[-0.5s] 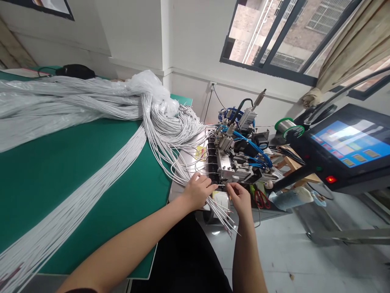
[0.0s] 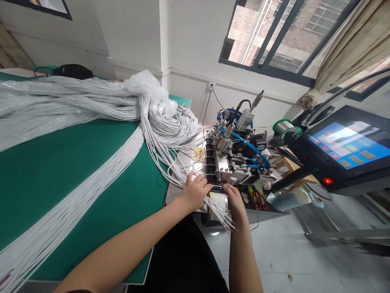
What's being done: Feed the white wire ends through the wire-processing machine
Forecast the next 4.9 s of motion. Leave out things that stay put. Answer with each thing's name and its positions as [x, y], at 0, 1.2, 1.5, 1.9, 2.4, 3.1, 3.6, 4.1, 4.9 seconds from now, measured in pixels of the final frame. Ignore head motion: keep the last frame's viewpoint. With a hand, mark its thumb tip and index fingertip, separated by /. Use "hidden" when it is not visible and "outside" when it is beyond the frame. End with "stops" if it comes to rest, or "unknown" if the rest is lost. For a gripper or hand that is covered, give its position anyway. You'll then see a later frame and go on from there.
single white wire: hidden hidden hidden hidden hidden hidden [223, 206] [222, 187] [219, 187]
right hand: [224, 185]/[225, 191] [223, 187]/[222, 188] [225, 182]/[223, 182] [226, 187]/[225, 187] [223, 186]/[226, 192] [234, 197]/[232, 201] [229, 207]/[230, 210] [230, 183]/[229, 189] [224, 186]/[227, 193]

